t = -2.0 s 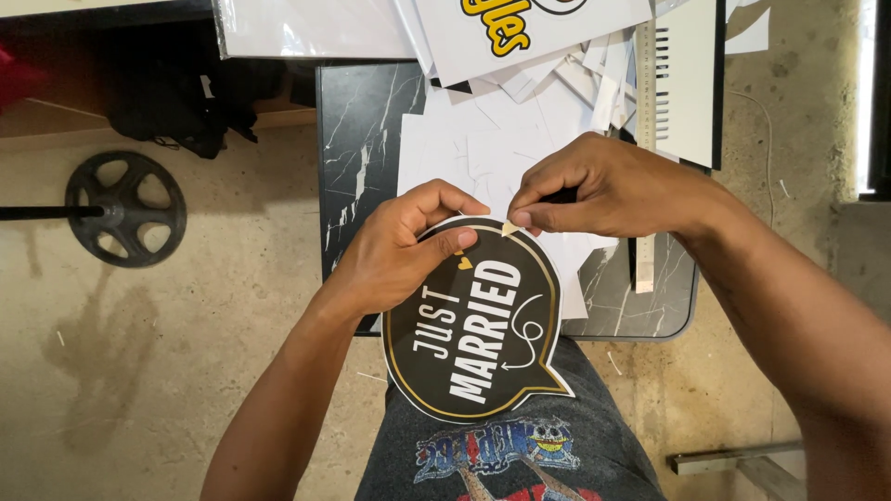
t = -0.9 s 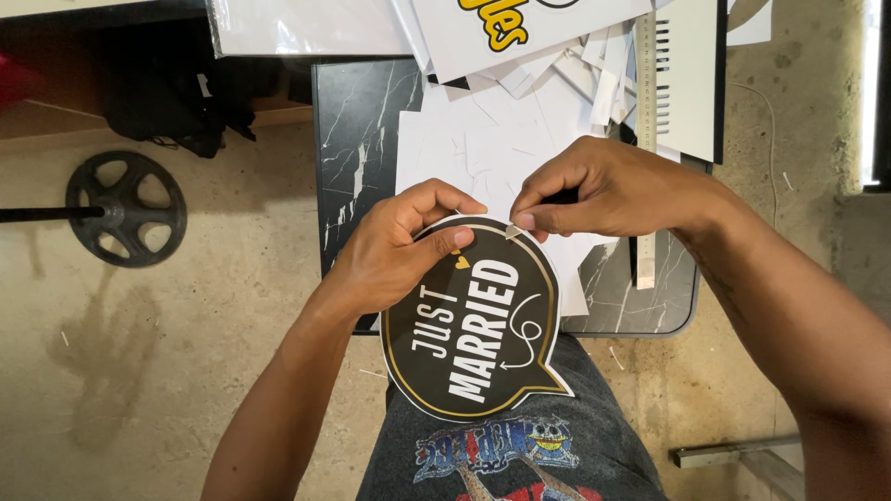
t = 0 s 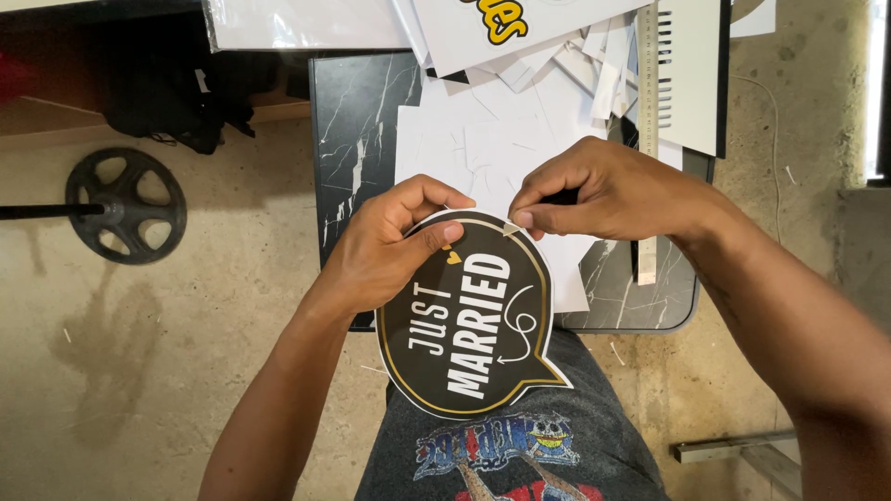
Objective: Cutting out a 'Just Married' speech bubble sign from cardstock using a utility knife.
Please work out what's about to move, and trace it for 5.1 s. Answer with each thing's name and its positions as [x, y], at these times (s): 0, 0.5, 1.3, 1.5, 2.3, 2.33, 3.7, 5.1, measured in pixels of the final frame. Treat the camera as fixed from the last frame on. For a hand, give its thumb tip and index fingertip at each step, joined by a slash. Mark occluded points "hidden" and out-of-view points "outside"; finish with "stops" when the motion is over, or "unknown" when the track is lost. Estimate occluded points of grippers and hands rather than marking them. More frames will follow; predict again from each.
yellow and black utility knife: [558, 199] [560, 201] [561, 207] [562, 209] [561, 218] [561, 218] [554, 217] [558, 230]
left hand: [461, 226]/[466, 209] [455, 223]/[458, 207] [449, 222]/[452, 205] [446, 220]/[449, 206] [435, 218]/[439, 204] [435, 218]/[438, 205] [423, 219]/[427, 200] [424, 222]/[429, 204]
right hand: [527, 225]/[510, 225] [526, 224]/[513, 224] [527, 227]/[514, 226] [527, 230]/[515, 228] [524, 236]/[511, 236] [524, 236]/[512, 236] [511, 229]/[504, 233] [518, 242]/[507, 244]

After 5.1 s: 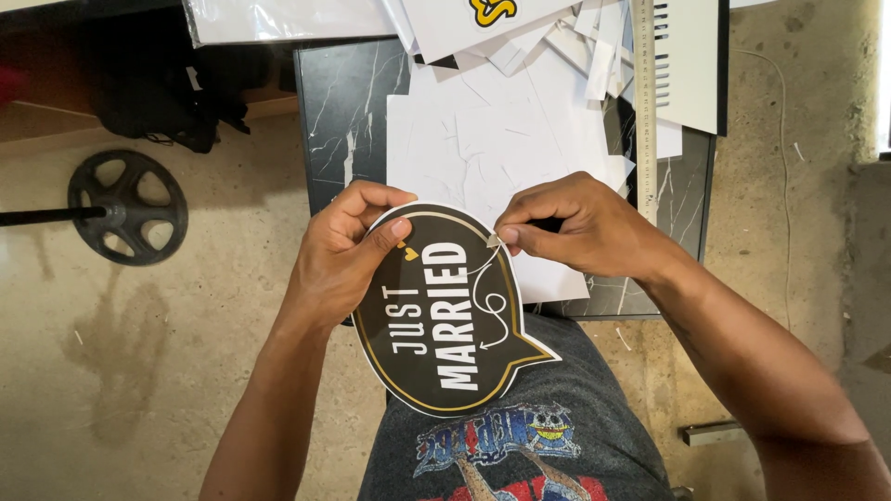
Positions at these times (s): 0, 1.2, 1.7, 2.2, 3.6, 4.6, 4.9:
yellow and black utility knife: [544, 225] [547, 240] [549, 247] [547, 240] [544, 253] [547, 264] [548, 268]
left hand: [408, 223]/[412, 204] [403, 221]/[403, 202] [398, 218]/[400, 201] [395, 218]/[399, 201] stops
right hand: [504, 239]/[493, 242] [509, 251]/[500, 253] [510, 255]/[500, 256] [509, 248]/[499, 245] [509, 260]/[496, 257] [510, 271]/[497, 270] [512, 274]/[496, 271]

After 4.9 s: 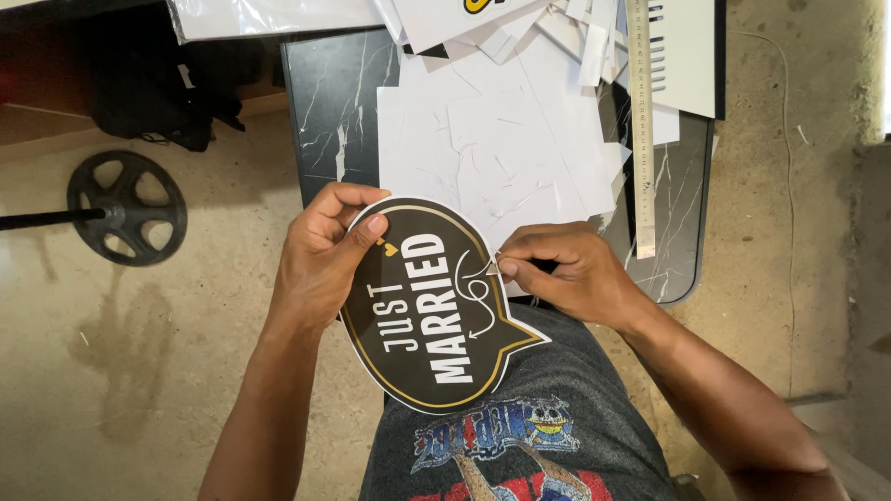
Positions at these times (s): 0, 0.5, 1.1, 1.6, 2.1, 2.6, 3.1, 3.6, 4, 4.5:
yellow and black utility knife: [543, 264] [544, 271] [546, 281] [544, 277] [544, 279] [542, 271] [543, 279] [545, 285] [544, 288] [545, 294]
right hand: [507, 271]/[491, 268] [507, 276]/[494, 273] [512, 286]/[499, 285] [506, 279]/[495, 279] [505, 280]/[493, 279] [504, 274]/[495, 274] [505, 281]/[496, 281] [508, 287]/[495, 286] [508, 291]/[497, 289] [508, 297]/[497, 293]

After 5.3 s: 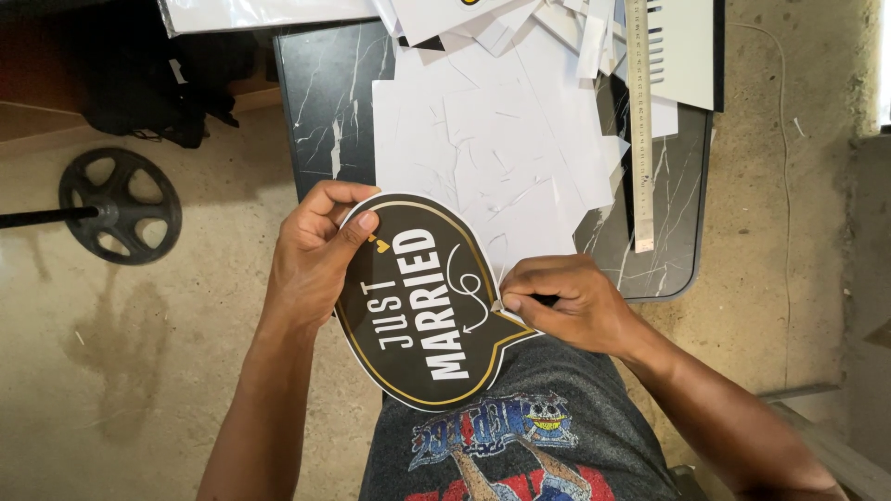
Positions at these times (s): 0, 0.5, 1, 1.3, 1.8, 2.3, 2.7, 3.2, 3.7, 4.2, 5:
black 'Just Married' speech bubble sign: [419, 302] [419, 302] [418, 306] [410, 298] [429, 292] [412, 327] stops
yellow and black utility knife: [546, 299] [546, 301] [543, 281] [564, 244] [625, 239] [578, 231] [569, 250] [564, 259] [561, 260] stops
left hand: [373, 212]/[374, 197] [375, 214]/[378, 199] [372, 215]/[375, 200] [354, 212]/[355, 195] [335, 251]/[348, 225] [360, 222]/[383, 192] [386, 220]/[408, 194] stops
right hand: [508, 302]/[503, 304] [511, 308]/[507, 310] [531, 256]/[513, 266] [544, 241]/[530, 211] [615, 222]/[609, 190] [542, 246]/[514, 239] [525, 261]/[506, 252] [520, 269]/[503, 259] [514, 269]/[504, 253] [515, 271]/[505, 261] [515, 274]/[504, 266]

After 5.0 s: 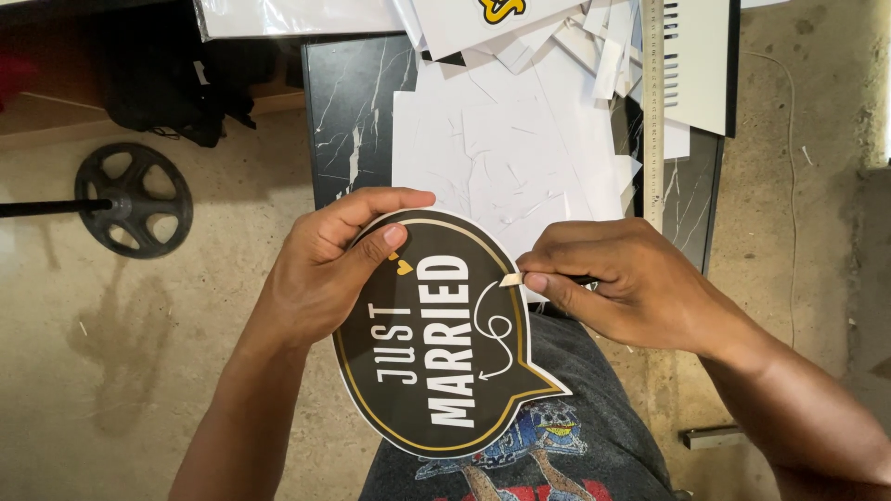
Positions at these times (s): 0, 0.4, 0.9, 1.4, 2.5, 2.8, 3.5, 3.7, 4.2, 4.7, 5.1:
black 'Just Married' speech bubble sign: [430, 334] [431, 334] [431, 334] [432, 334] [425, 330] [425, 327] [446, 266] [488, 290] [498, 350] [494, 337] [483, 336]
yellow and black utility knife: [578, 280] [578, 282] [580, 288] [583, 292] [590, 230] [592, 229] [629, 250] [634, 252] [655, 289] [634, 252] [573, 292]
left hand: [405, 228]/[427, 203] [405, 228]/[427, 203] [404, 228]/[426, 203] [404, 228]/[426, 203] [386, 220]/[406, 198] [382, 216]/[402, 196] [351, 221]/[358, 199] [391, 289]/[389, 246] [400, 355]/[434, 291] [440, 352]/[465, 276] [437, 346]/[463, 275]
right hand: [530, 286]/[519, 277] [530, 289]/[518, 278] [532, 292]/[520, 283] [534, 299]/[523, 290] [560, 232]/[549, 187] [560, 228]/[559, 183] [606, 240]/[596, 185] [590, 252]/[591, 207] [604, 302]/[603, 254] [626, 254]/[625, 184] [570, 299]/[565, 254]

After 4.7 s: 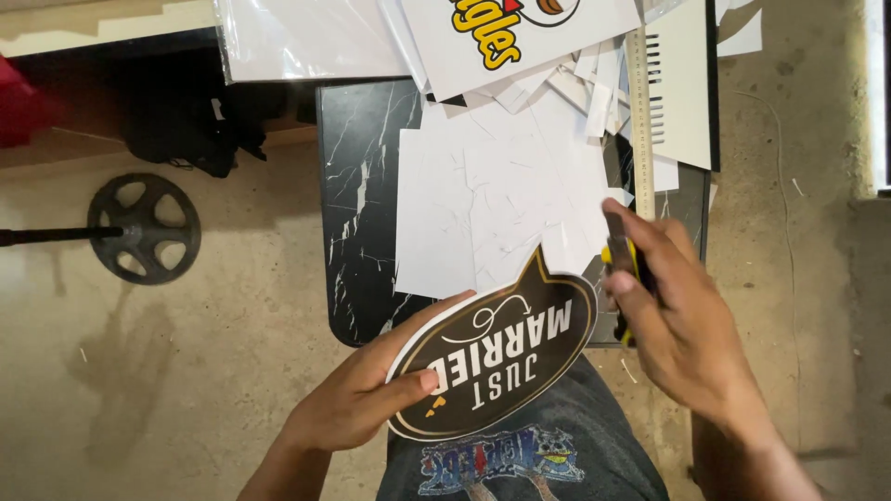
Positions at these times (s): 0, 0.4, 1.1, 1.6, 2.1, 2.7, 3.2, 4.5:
black 'Just Married' speech bubble sign: [493, 358] [482, 357] [482, 354] [483, 356] [485, 357] [451, 363] [454, 369] [456, 370]
yellow and black utility knife: [622, 276] [567, 314] [566, 312] [560, 314] [560, 314] [585, 280] [578, 299] [581, 309]
left hand: [442, 373]/[464, 299] [439, 367]/[463, 299] [449, 370]/[471, 292] [451, 368]/[470, 292] [451, 369]/[470, 295] [431, 259]/[458, 244] [440, 267]/[468, 250] [438, 266]/[468, 258]
right hand: [614, 277]/[611, 212] [564, 321]/[558, 277] [550, 317]/[545, 268] [547, 320]/[538, 270] [546, 319]/[538, 269] [559, 294]/[536, 268] [550, 318]/[539, 308] [553, 322]/[539, 314]

